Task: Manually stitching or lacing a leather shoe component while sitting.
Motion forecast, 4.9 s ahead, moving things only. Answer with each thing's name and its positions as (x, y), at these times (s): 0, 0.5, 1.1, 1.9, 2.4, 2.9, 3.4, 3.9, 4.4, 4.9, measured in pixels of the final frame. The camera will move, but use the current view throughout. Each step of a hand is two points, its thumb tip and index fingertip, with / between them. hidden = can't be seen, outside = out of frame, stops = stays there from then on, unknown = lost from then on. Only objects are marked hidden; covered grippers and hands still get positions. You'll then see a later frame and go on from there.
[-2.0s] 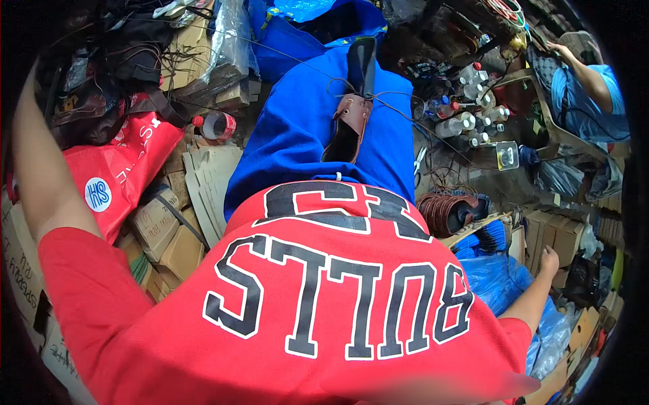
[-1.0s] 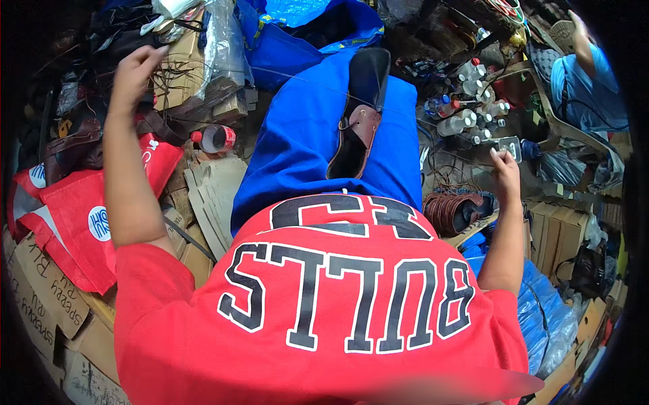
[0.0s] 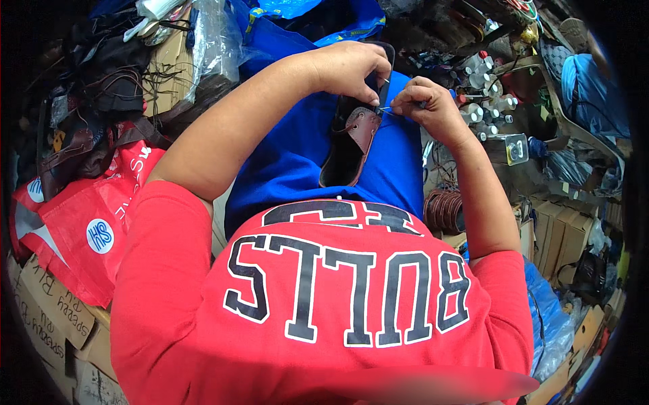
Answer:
dark stitching thread with needles: (386, 108) (383, 110) (374, 99) (376, 107) (373, 106) (386, 112) (388, 114) (391, 116) (393, 117) (390, 107)
left hand: (370, 100)/(375, 81) (366, 106)/(380, 103) (366, 101)/(378, 94) (313, 93)/(316, 83) (277, 36)/(263, 65) (369, 86)/(368, 53) (373, 71)/(373, 57) (375, 82)/(388, 53) (387, 91)/(380, 58) (373, 85)/(375, 73)
right hand: (402, 111)/(396, 104) (394, 121)/(392, 113) (388, 115)/(387, 115) (413, 87)/(419, 91) (455, 94)/(449, 120) (404, 99)/(400, 69) (380, 85)/(401, 65) (379, 104)/(399, 106) (405, 129)/(421, 132) (415, 121)/(403, 109)

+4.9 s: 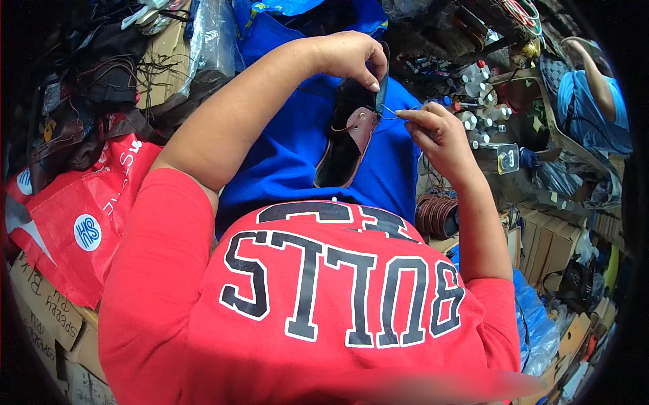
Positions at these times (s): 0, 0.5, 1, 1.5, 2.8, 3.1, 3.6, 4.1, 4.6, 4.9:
dark stitching thread with needles: (388, 113) (385, 111) (381, 109) (381, 109) (362, 104) (370, 104) (370, 104) (376, 106) stops
left hand: (373, 89)/(375, 78) (368, 91)/(378, 90) (371, 96)/(384, 92) (369, 100)/(381, 89) (321, 98)/(335, 94) (340, 98)/(352, 95) (341, 100)/(355, 97) (354, 100)/(367, 96) (350, 101)/(358, 93) (360, 102)/(361, 98)
right hand: (413, 129)/(401, 116) (408, 124)/(396, 110) (408, 122)/(391, 108) (405, 113)/(393, 105) (399, 123)/(385, 108) (403, 117)/(385, 105) (406, 113)/(385, 103) (398, 115)/(381, 103) (384, 114)/(377, 101) (381, 109)/(382, 106)

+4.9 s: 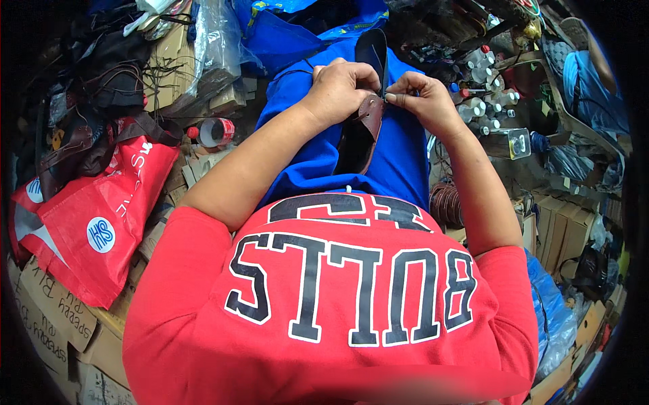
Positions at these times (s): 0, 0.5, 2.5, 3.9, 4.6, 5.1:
brown and black leather shoe upper: (366, 103) (364, 103) (359, 97) (366, 84) (379, 74) (367, 105)
dark stitching thread with needles: (384, 96) (391, 94) (389, 115) (233, 96) stops
left hand: (368, 91)/(369, 87) (355, 90)/(357, 85) unknown
right hand: (390, 96)/(390, 94) (415, 117)/(419, 114) (551, 224)/(555, 219) (385, 79)/(390, 40) (402, 72)/(424, 84) (393, 104)/(413, 116)

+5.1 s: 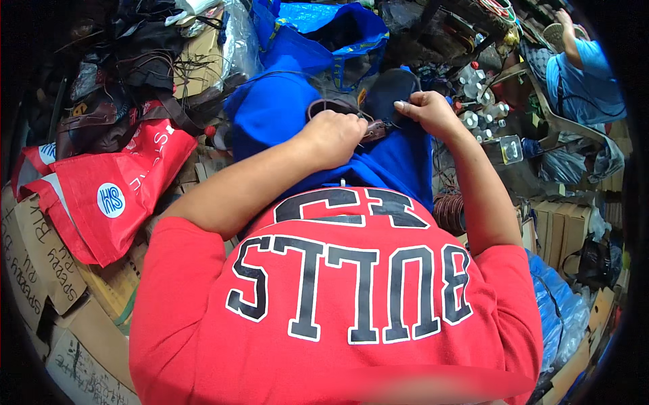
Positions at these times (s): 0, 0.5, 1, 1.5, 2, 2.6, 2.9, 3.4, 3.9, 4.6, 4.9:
brown and black leather shoe upper: (371, 113) (373, 106) (369, 108) (374, 112) (363, 109) (358, 108) (358, 104) (354, 103) (366, 105) stops
dark stitching thread with needles: (269, 75) (269, 75) (269, 75) hidden hidden hidden (317, 68) (313, 76) (308, 86) hidden hidden
left hand: (349, 140)/(356, 128) (372, 138)/(367, 119) (374, 136)/(360, 123) (364, 102)/(372, 92) (351, 79)/(356, 73) (311, 89)/(316, 84) (279, 54)/(275, 55) (291, 37)/(295, 22) (373, 138)/(369, 126) (360, 149)/(346, 103) (361, 146)/(349, 127)
right hand: (395, 106)/(412, 117) (390, 85)/(404, 87) (386, 87)/(396, 94) (391, 92)/(401, 97) (380, 92)/(387, 89) (379, 92)/(383, 89) (380, 92)/(386, 89) (388, 93)/(404, 95) (386, 91)/(405, 94) (382, 97)/(392, 100) (386, 93)/(396, 97)

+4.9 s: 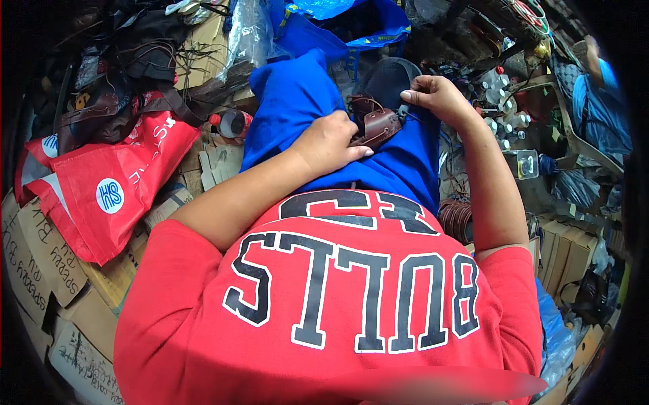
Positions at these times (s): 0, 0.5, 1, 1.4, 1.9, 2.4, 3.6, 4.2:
dark stitching thread with needles: hidden hidden (387, 108) (384, 108) (375, 91) (355, 71) (395, 112) (401, 112)
left hand: (368, 152)/(356, 129) (373, 97)/(377, 93) (376, 110)/(371, 107) (378, 112)/(372, 107) (359, 81)/(366, 71) (324, 43)/(328, 29) (329, 75)/(331, 71) (388, 108)/(391, 95)
right hand: (401, 96)/(411, 100) (399, 102)/(410, 100) (387, 100)/(399, 89) (385, 97)/(398, 87) (387, 97)/(398, 91) (390, 97)/(403, 95) (436, 111)/(431, 112) (416, 110)/(412, 102)

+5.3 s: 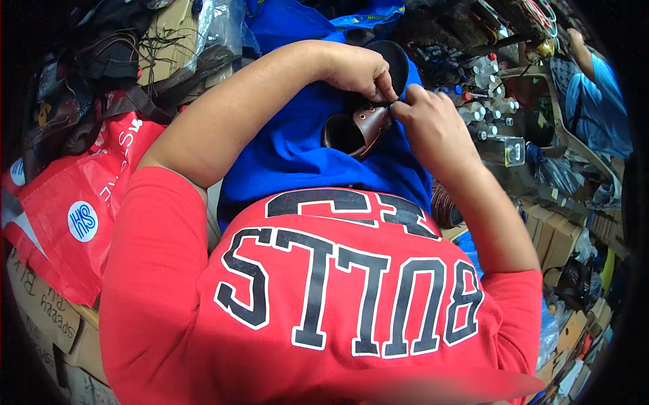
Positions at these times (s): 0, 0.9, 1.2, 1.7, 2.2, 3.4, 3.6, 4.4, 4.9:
dark stitching thread with needles: (391, 103) (389, 106) (395, 99) (401, 104) (396, 101) (395, 95) (395, 95) (383, 88) (387, 92)
left hand: (372, 105)/(390, 103) (325, 99)/(331, 85) (285, 1)/(315, 17) (254, 46)/(253, 37) (399, 84)/(394, 57) (392, 84)/(400, 81) (394, 84)/(398, 80) (338, 76)/(362, 67) (359, 86)/(373, 82)
right hand: (410, 119)/(403, 115) (404, 125)/(412, 116) (471, 74)/(457, 76) (446, 140)/(446, 137) (400, 109)/(410, 109) (415, 105)/(407, 93) (414, 103)/(405, 93) (409, 114)/(399, 98) (416, 100)/(401, 93)

